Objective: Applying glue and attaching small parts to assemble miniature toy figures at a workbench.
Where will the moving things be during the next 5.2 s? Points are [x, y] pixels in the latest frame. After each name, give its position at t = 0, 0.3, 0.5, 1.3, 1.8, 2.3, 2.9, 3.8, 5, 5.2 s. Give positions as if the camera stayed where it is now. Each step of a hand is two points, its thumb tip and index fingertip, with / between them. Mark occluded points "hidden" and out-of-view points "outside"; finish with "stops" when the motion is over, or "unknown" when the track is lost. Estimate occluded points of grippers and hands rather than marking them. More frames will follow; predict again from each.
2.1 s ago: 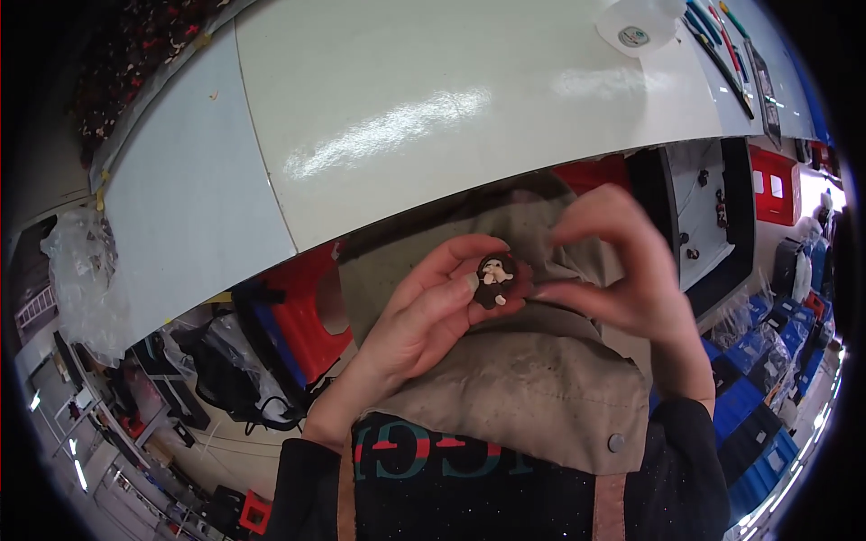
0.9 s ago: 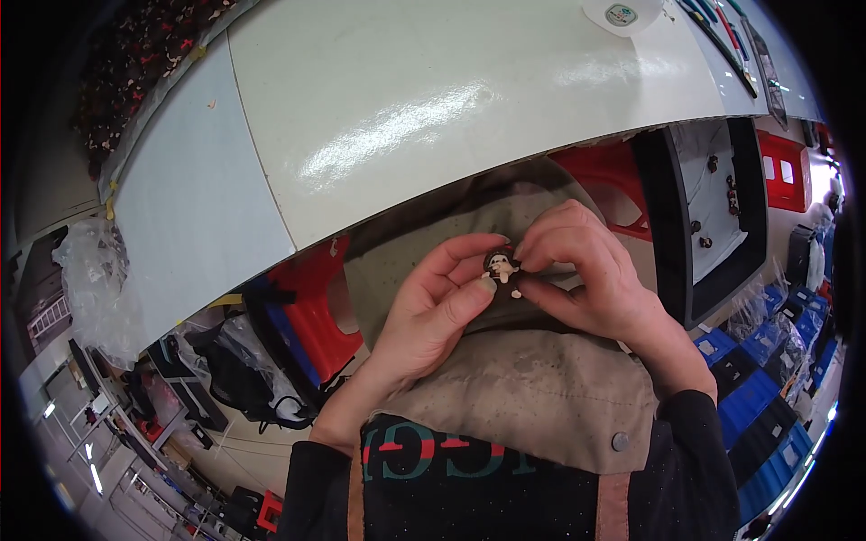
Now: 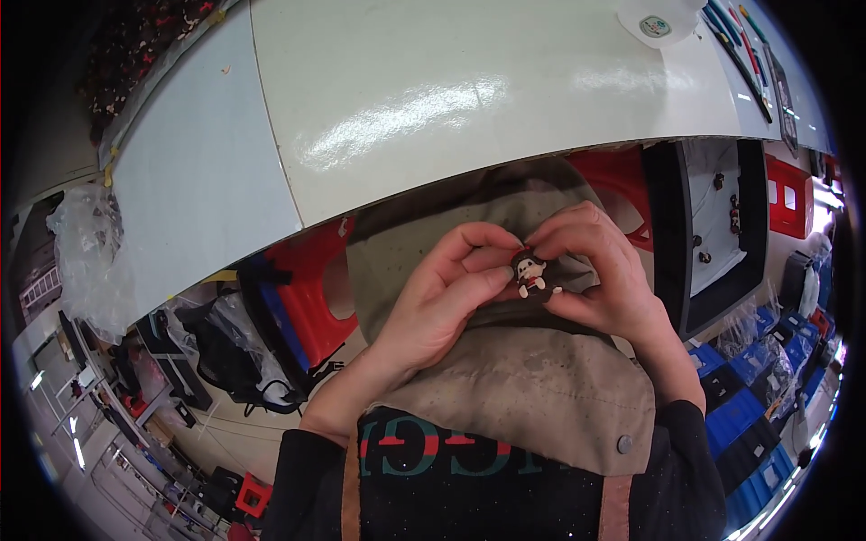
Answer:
small brown monkey toy figure: [530, 273] [530, 275] [533, 285] [555, 314] [557, 327] [560, 332] [562, 335] [559, 336] [547, 350] [542, 340]
left hand: [497, 269]/[511, 236] [498, 274]/[510, 237] [503, 296]/[514, 241] [538, 332]/[547, 297] [537, 334]/[551, 305] [537, 343]/[545, 313] [537, 347]/[550, 321] [538, 344]/[547, 323] [534, 357]/[554, 350] [519, 346]/[545, 344]
right hand: [539, 285]/[549, 252] [535, 285]/[548, 255] [543, 294]/[549, 261] [574, 302]/[558, 269] [575, 319]/[545, 290] [576, 330]/[547, 300] [572, 327]/[553, 310] [569, 330]/[550, 309] [555, 343]/[535, 326] [557, 340]/[537, 322]

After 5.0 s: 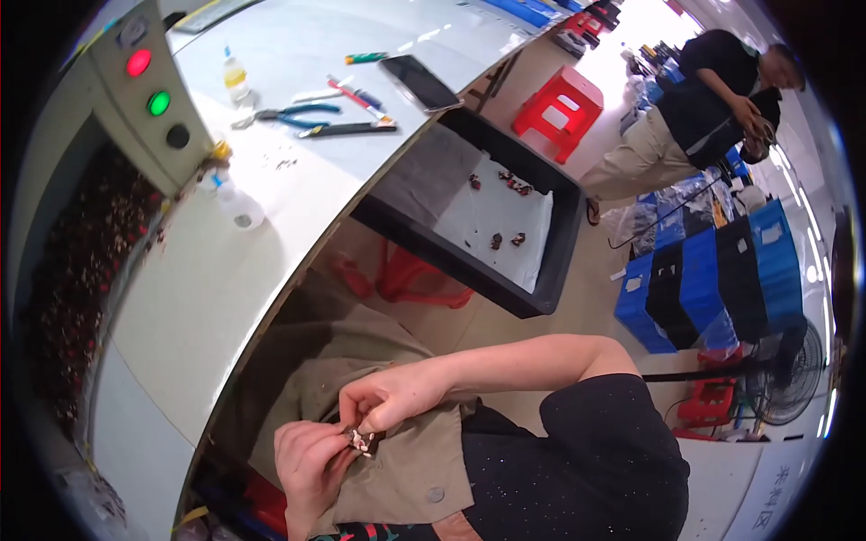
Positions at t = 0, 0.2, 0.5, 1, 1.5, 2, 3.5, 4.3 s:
small brown monkey toy figure: [363, 441] [351, 438] [363, 434] [371, 411] [385, 397] [381, 390] [382, 391] [383, 398]
left hand: [362, 451]/[345, 440] [348, 451]/[337, 440] [357, 443]/[345, 431] [366, 427]/[352, 408] [378, 418]/[360, 412] [376, 414]/[356, 410] [383, 413]/[360, 408] [380, 421]/[359, 413]
right hand: [365, 433]/[353, 432] [358, 431]/[345, 430] [367, 431]/[355, 427] [371, 406]/[357, 405] [389, 394]/[382, 383] [374, 381]/[368, 375] [374, 387]/[360, 376] [377, 391]/[362, 379]

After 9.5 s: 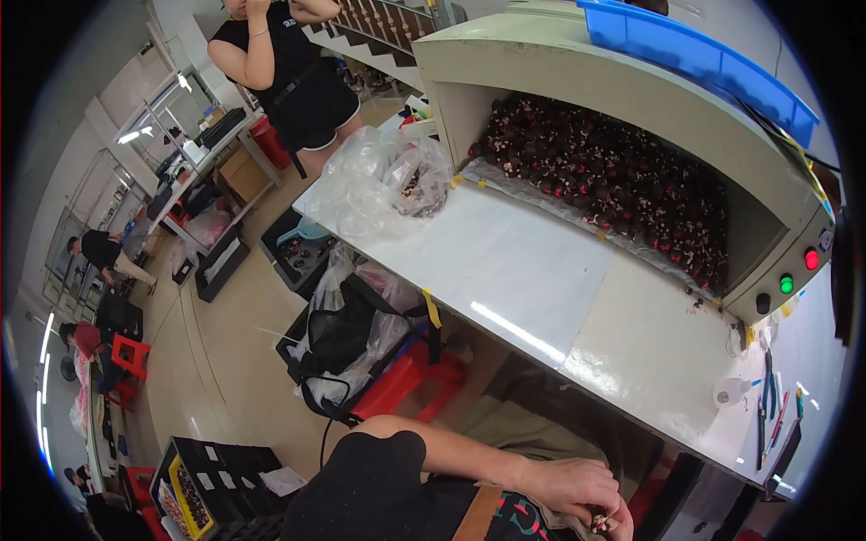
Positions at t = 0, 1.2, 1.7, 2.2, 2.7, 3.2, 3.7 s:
small brown monkey toy figure: [599, 523] [598, 523] [599, 522] [602, 522] [600, 524] [592, 525] [602, 495]
left hand: [584, 526]/[601, 511] [583, 526]/[599, 514] [584, 525]/[599, 513] [585, 525]/[600, 513] [584, 527]/[600, 516] [583, 521]/[594, 516] [584, 497]/[620, 468]
right hand: [604, 517]/[601, 501] [598, 521]/[599, 503] [602, 517]/[600, 501] [605, 518]/[600, 504] [604, 520]/[600, 505] [597, 521]/[593, 511] [623, 504]/[602, 491]

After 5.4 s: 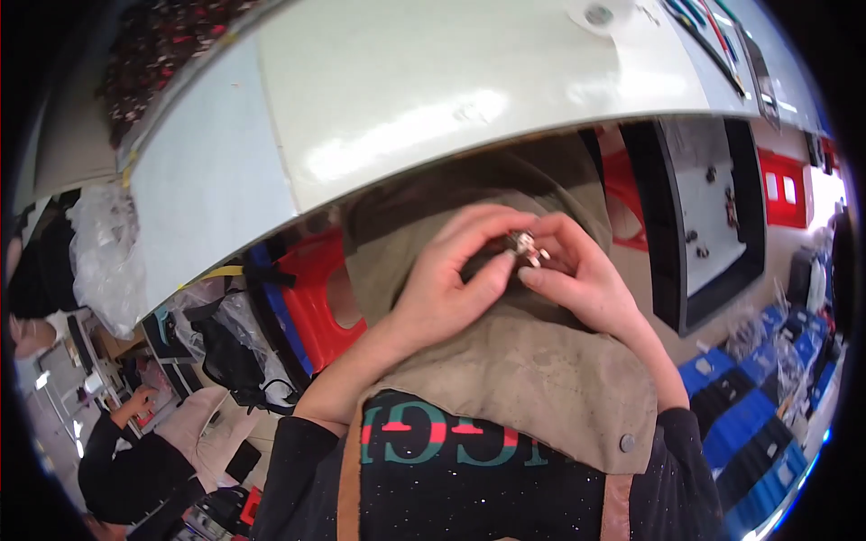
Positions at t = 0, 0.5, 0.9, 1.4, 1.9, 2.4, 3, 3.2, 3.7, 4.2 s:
left hand: [506, 260]/[530, 224] [523, 258]/[530, 205] [460, 209]/[459, 184] [413, 203]/[408, 190] [409, 204]/[406, 195] [410, 204]/[404, 190] stops
right hand: [533, 273]/[525, 235] [722, 186]/[698, 157] [576, 169]/[575, 156] [542, 127]/[551, 115] [537, 128]/[547, 110] [536, 129]/[545, 108] [534, 127]/[543, 106] [538, 127]/[547, 109] stops

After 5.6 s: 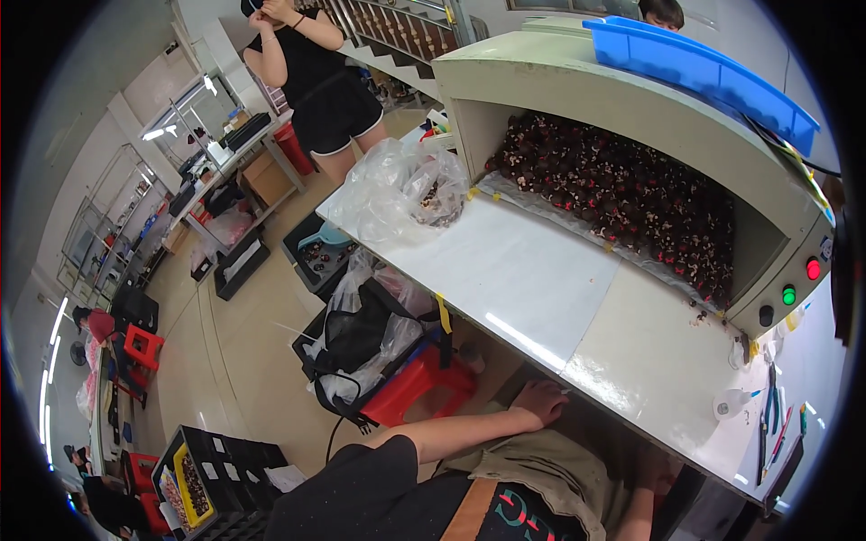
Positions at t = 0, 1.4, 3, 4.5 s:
left hand: [558, 410]/[562, 404] outside [606, 508]/[618, 507] [679, 313]/[680, 307]
right hand: [639, 442]/[657, 435] [616, 438]/[637, 427] [627, 432]/[638, 421] [628, 482]/[633, 474]

